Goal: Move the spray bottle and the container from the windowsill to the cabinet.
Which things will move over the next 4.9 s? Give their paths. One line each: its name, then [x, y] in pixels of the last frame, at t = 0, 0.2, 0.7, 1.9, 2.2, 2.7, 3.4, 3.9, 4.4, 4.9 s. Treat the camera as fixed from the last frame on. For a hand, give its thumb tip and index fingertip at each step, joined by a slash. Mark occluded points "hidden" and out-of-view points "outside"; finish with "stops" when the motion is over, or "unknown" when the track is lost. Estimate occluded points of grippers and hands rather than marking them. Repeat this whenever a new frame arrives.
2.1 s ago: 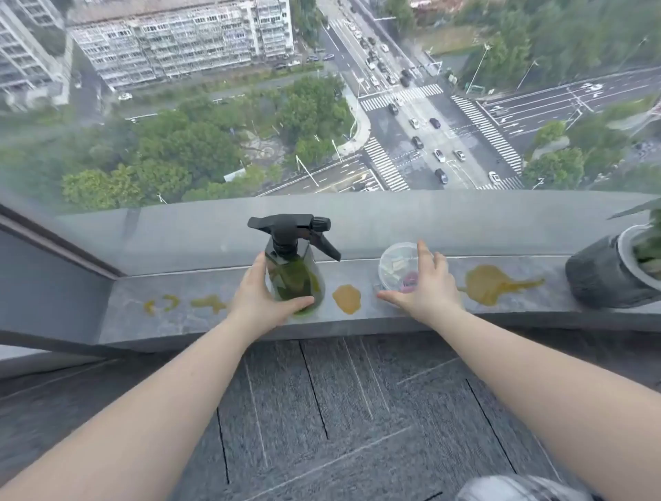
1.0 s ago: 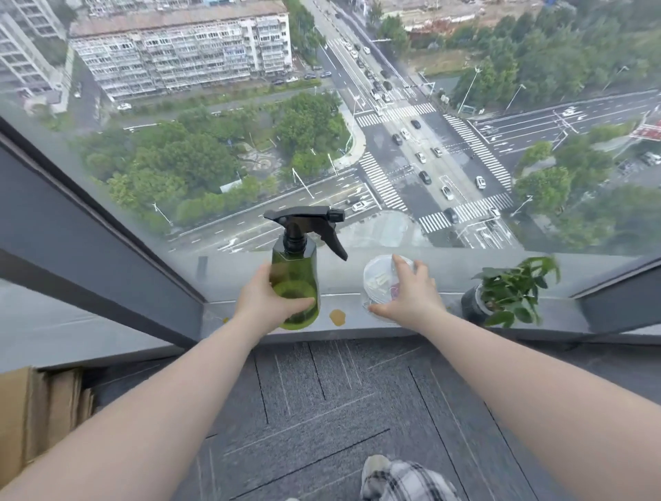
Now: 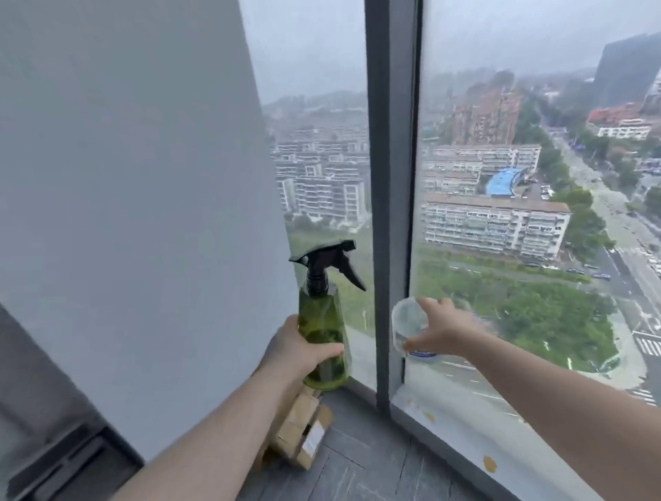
green spray bottle: [322, 322] [176, 369] hidden hidden hidden hidden hidden hidden hidden hidden
clear round plastic container: [411, 327] [303, 347] outside hidden hidden hidden hidden hidden hidden hidden
left hand: [344, 344]/[321, 326] [196, 400]/[172, 373] unknown
right hand: [401, 347]/[413, 303] [271, 394]/[294, 323] outside unknown

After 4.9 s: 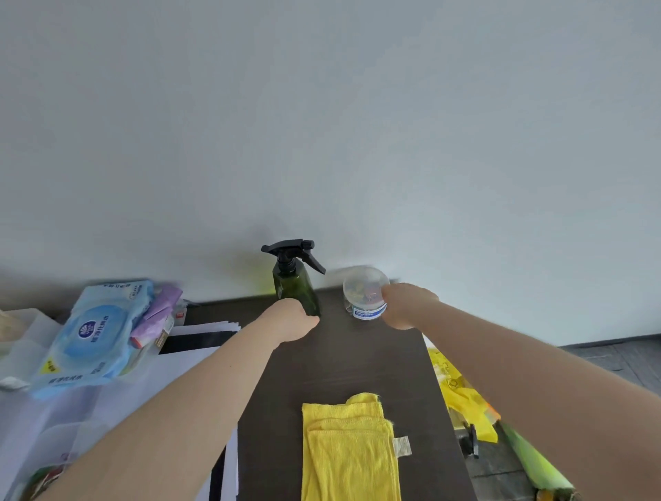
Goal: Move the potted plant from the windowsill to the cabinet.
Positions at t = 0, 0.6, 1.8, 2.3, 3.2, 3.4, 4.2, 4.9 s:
left hand: [312, 317]/[290, 338] [611, 299]/[582, 309] unknown
right hand: [393, 311]/[383, 299] outside unknown

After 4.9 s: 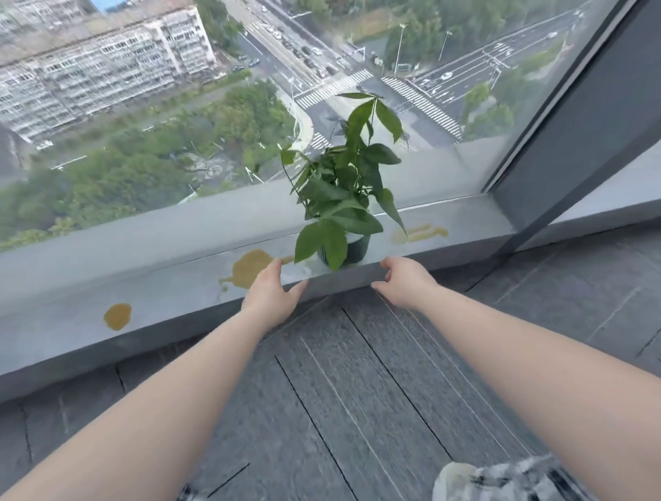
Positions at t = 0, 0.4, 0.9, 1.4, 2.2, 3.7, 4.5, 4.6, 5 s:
potted plant: [343, 205] [343, 205] [338, 200] [291, 107] hidden hidden hidden hidden hidden
left hand: [307, 278]/[281, 256] [323, 257]/[301, 239] [328, 255]/[318, 240] [280, 217]/[265, 190] unknown
right hand: [373, 281]/[382, 266] [357, 258]/[363, 232] [352, 252]/[350, 228] [319, 212]/[320, 183] unknown

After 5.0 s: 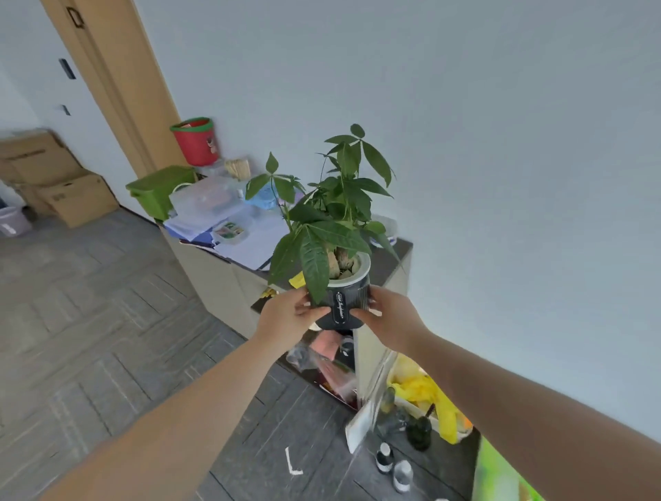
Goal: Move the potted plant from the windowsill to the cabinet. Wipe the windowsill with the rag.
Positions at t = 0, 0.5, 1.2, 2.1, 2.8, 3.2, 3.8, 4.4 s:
potted plant: [335, 246] [326, 195] [331, 203] [343, 214] [343, 214] [343, 214] hidden hidden
yellow rag: [297, 280] [297, 280] [297, 280] [297, 280] [316, 281] [359, 274] outside hidden
left hand: [329, 309]/[325, 299] [318, 238]/[315, 235] [323, 238]/[323, 236] [328, 252]/[328, 250] [321, 269]/[321, 265] [355, 266]/[359, 269] outside unknown
right hand: [355, 312]/[355, 298] [335, 245]/[335, 238] [338, 245]/[344, 237] [345, 257]/[353, 256] [336, 277]/[337, 273] [375, 280]/[374, 279] outside unknown

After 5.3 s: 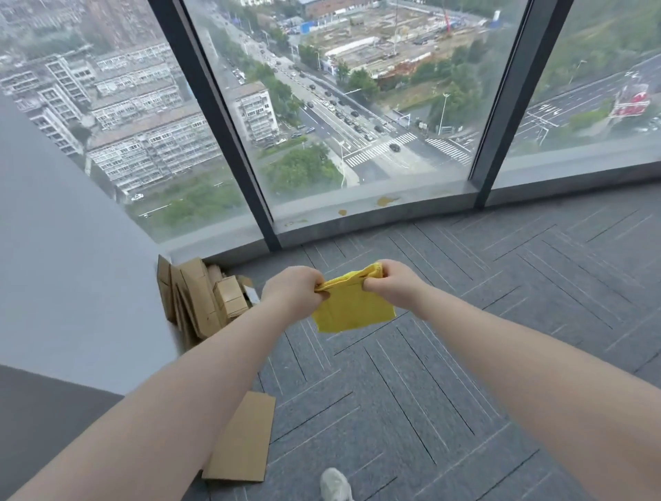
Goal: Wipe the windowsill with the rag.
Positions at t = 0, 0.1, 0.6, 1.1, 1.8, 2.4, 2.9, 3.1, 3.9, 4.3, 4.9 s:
yellow rag: [352, 303] [349, 276] [329, 184] [302, 157] [299, 208] [295, 214] [288, 221] [289, 223] [304, 219] [298, 222] [309, 219]
left hand: [328, 289]/[325, 294] [326, 263]/[321, 268] [311, 176]/[313, 179] [289, 155]/[291, 160] [289, 211]/[290, 214] [286, 231]/[279, 225] [287, 237]/[283, 231] [285, 238]/[282, 230] [284, 236]/[281, 227] [285, 235]/[281, 228] [287, 233]/[283, 233]
right hand: [367, 286]/[375, 284] [361, 260]/[368, 259] [341, 175]/[346, 170] [310, 151]/[313, 148] [295, 205]/[297, 202] [295, 207]/[296, 206] [282, 226]/[287, 231] [282, 225]/[281, 221] [295, 222]/[297, 216] [293, 227]/[291, 220] [303, 224]/[302, 217]

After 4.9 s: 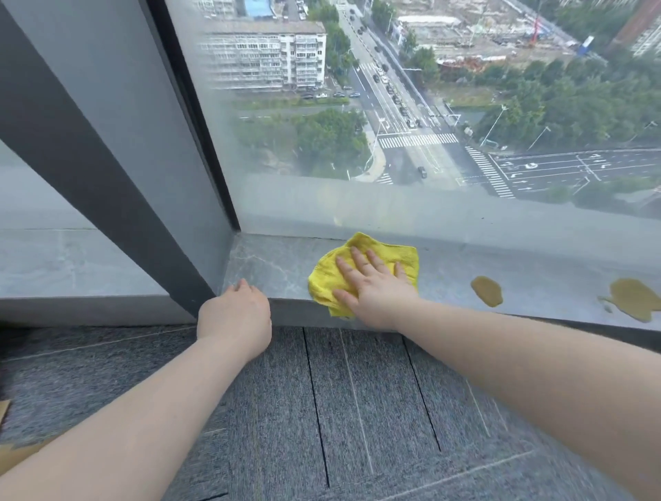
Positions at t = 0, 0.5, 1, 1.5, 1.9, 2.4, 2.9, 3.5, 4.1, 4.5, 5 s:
yellow rag: [364, 273] [401, 261] [499, 285] [473, 278] [498, 275] [580, 286] [651, 303] [647, 296] outside outside outside
left hand: [263, 306]/[250, 293] [383, 263]/[380, 235] [417, 298]/[397, 251] [420, 299]/[400, 250] [421, 301]/[400, 250] [494, 301]/[481, 257] [590, 318]/[589, 278] [599, 323]/[592, 280] [586, 318]/[578, 279] [622, 309]/[581, 289] outside
right hand: [335, 289]/[338, 255] [370, 290]/[370, 253] [487, 289]/[504, 262] [444, 283]/[444, 255] [465, 273]/[462, 250] [550, 278]/[555, 258] [621, 282]/[627, 268] [617, 289]/[619, 271] outside outside outside

